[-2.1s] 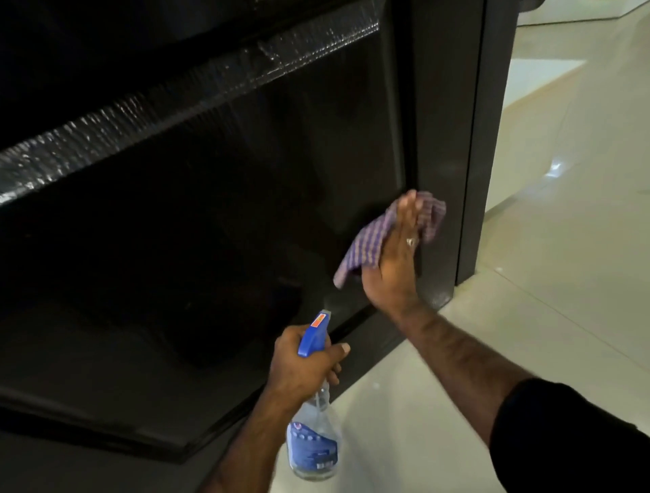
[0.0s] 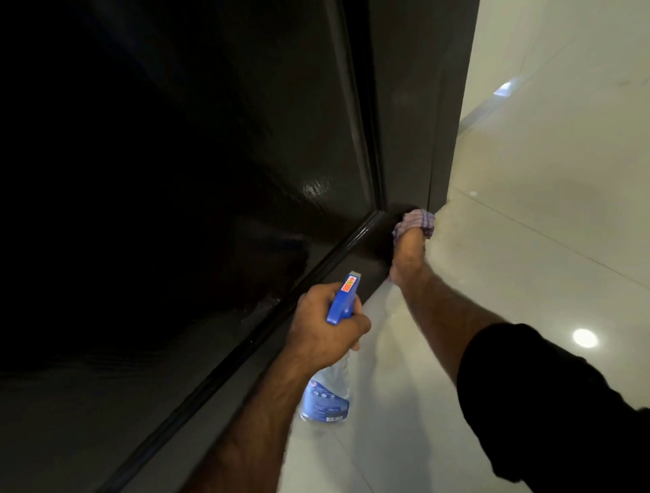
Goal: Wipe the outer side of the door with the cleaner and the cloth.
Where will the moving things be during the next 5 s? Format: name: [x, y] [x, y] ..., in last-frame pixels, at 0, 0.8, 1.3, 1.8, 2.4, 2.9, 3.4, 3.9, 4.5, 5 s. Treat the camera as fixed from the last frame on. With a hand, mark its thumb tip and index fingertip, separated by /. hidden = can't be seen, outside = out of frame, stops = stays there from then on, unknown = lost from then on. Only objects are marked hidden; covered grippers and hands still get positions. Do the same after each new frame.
clear spray bottle with blue trigger: [329, 374] outside [171, 489] [143, 293] hidden hidden hidden hidden hidden hidden
left hand: [359, 320]/[351, 321] [157, 458]/[147, 475] [194, 392]/[180, 410] [193, 93]/[147, 99] unknown

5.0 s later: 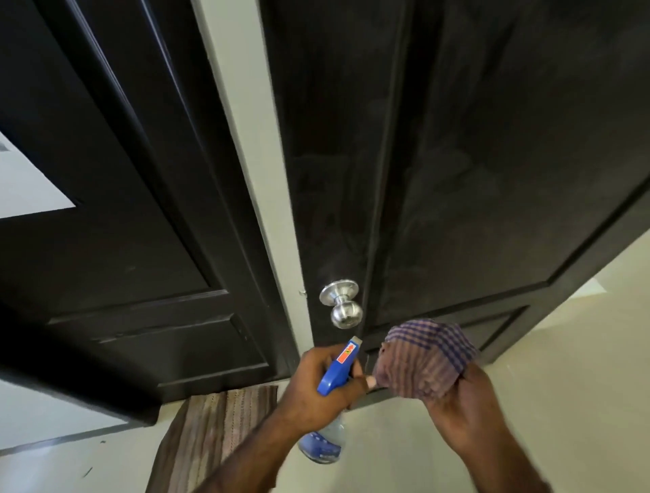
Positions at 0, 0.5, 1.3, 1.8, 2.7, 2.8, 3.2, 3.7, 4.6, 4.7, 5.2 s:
clear spray bottle with blue trigger: [325, 432] [290, 461] [262, 404] [210, 348] [219, 349] [219, 351] [230, 363] [245, 366] [262, 365] [259, 365] [254, 370]
purple checkered cloth: [422, 358] [392, 383] [381, 348] [333, 318] [339, 335] [334, 327] [332, 305] [345, 294] [344, 292] [333, 297] [335, 298]
dark paneled door with silver knob: [467, 163] [467, 163] [467, 163] [466, 159] [491, 155] [487, 155] [457, 161] [459, 189] [462, 184] [457, 188] [456, 189]
left hand: [365, 378]/[350, 381] [358, 424]/[333, 423] [324, 377]/[312, 377] [257, 324]/[251, 326] [273, 331]/[263, 331] [280, 329]/[268, 330] [299, 332]/[288, 328] [293, 326]/[281, 329] [305, 321]/[291, 319] [303, 322]/[289, 323] [295, 322]/[284, 323]
right hand: [436, 347]/[407, 342] [394, 382]/[373, 368] [381, 354]/[368, 350] [356, 295]/[346, 296] [364, 305]/[343, 304] [361, 305]/[351, 305] [323, 302]/[346, 300] [323, 316]/[339, 290] [322, 312]/[334, 291] [332, 296]/[349, 285] [324, 297]/[350, 286]

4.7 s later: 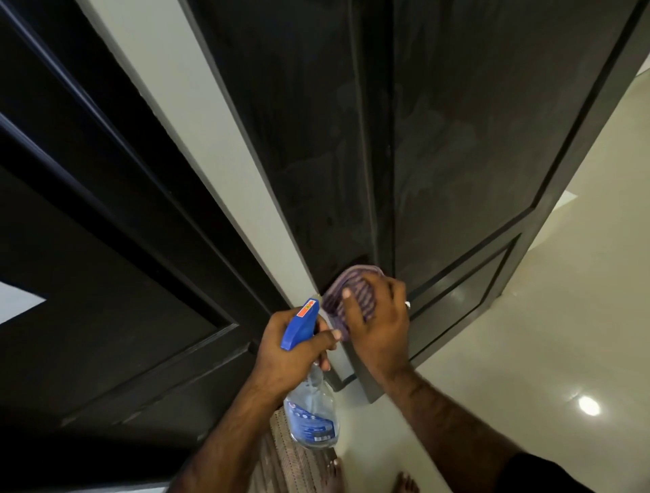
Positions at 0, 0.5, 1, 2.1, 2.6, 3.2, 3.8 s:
clear spray bottle with blue trigger: [310, 391] [306, 398] [312, 396] [304, 371] [281, 372] [269, 390] [314, 423]
purple checkered cloth: [353, 295] [354, 295] [353, 295] [360, 296] [359, 297] [363, 321] [372, 319]
dark paneled door with silver knob: [442, 147] [440, 148] [443, 151] [445, 150] [450, 146] [454, 140] [442, 147]
left hand: [337, 332]/[322, 337] [328, 334]/[317, 340] [338, 333]/[323, 335] [334, 316]/[323, 325] [323, 323]/[313, 329] [311, 337]/[299, 345] [337, 350]/[327, 360]
right hand: [352, 294]/[364, 278] [344, 298]/[365, 277] [338, 314]/[356, 279] [356, 285]/[363, 280] [348, 309]/[365, 286] [353, 293]/[360, 295] [368, 318]/[367, 287]

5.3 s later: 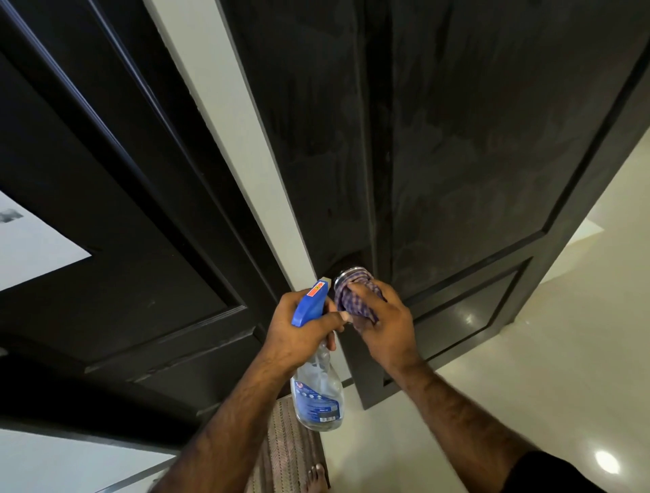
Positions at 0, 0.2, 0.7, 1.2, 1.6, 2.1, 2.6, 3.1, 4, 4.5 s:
clear spray bottle with blue trigger: [316, 374] [307, 377] [305, 375] [310, 374] [315, 373] [314, 371] [299, 371] [308, 369] [304, 375] [314, 371]
purple checkered cloth: [356, 296] [370, 308] [363, 313] [368, 306] [359, 304] [356, 291] [357, 314] [349, 287] [355, 305] [360, 297]
dark paneled door with silver knob: [447, 158] [444, 160] [444, 159] [445, 153] [446, 156] [445, 160] [443, 149] [450, 141] [446, 152] [445, 148]
left hand: [341, 314]/[326, 315] [337, 317]/[316, 313] [328, 316]/[316, 314] [335, 316]/[318, 312] [342, 314]/[326, 314] [340, 313]/[323, 311] [324, 312]/[305, 307] [336, 311]/[313, 302] [334, 316]/[312, 306] [342, 311]/[325, 306]
right hand: [354, 318]/[355, 285] [369, 309]/[370, 286] [340, 291]/[362, 283] [366, 312]/[367, 284] [356, 282]/[356, 284] [352, 320]/[353, 285] [370, 297]/[350, 294] [344, 307]/[349, 285] [343, 292]/[357, 282] [344, 319]/[366, 285]

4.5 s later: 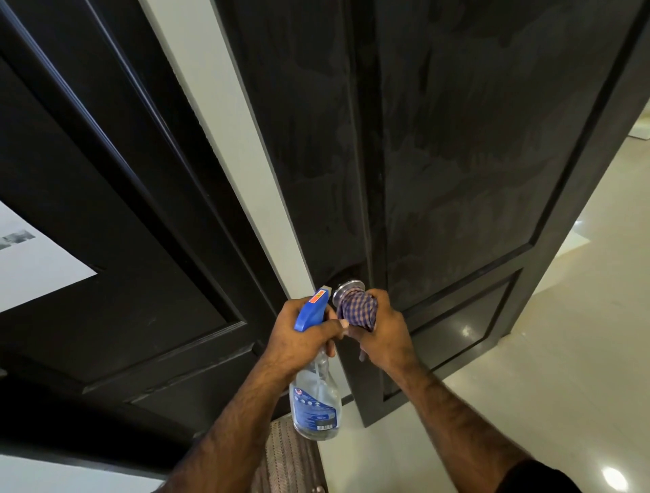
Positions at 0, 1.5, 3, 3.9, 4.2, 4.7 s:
clear spray bottle with blue trigger: [315, 381] [299, 380] [290, 352] [296, 355] [295, 354] [307, 341]
purple checkered cloth: [357, 309] [360, 306] [352, 312] [357, 303] [361, 303] [339, 302]
dark paneled door with silver knob: [432, 168] [431, 165] [424, 162] [442, 135] [442, 147] [439, 154]
left hand: [341, 322]/[324, 317] [320, 321]/[313, 328] [313, 302]/[305, 310] [313, 300]/[305, 306] [312, 301]/[304, 307] [324, 289]/[314, 295]
right hand: [342, 330]/[363, 297] [356, 285]/[355, 293] [367, 294]/[354, 295] [366, 290]/[350, 296] [367, 289]/[358, 291] [349, 341]/[340, 320]

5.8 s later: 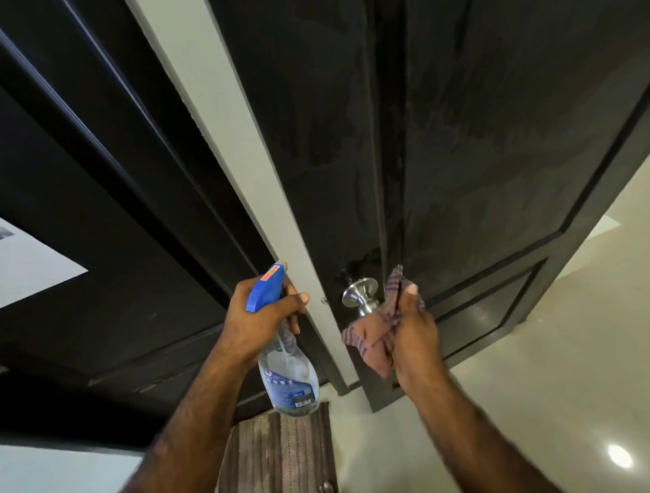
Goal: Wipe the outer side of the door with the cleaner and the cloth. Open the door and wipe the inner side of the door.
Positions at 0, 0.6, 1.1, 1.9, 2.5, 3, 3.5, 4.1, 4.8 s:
clear spray bottle with blue trigger: [283, 356] [296, 361] [284, 368] [277, 382] [372, 436] [541, 479] outside [598, 345] outside
purple checkered cloth: [381, 327] [380, 329] [363, 288] [379, 329] outside outside outside outside outside
dark paneled door with silver knob: [452, 158] [456, 151] [458, 155] [470, 173] outside outside outside outside outside
left hand: [300, 295]/[292, 302] [313, 300]/[304, 307] [301, 304]/[294, 310] [310, 325]/[299, 334] [444, 406]/[428, 403] outside/[634, 459] outside outside outside
right hand: [409, 291]/[386, 294] [395, 308]/[382, 307] [349, 344]/[344, 311] [371, 360]/[373, 334] outside outside outside outside outside

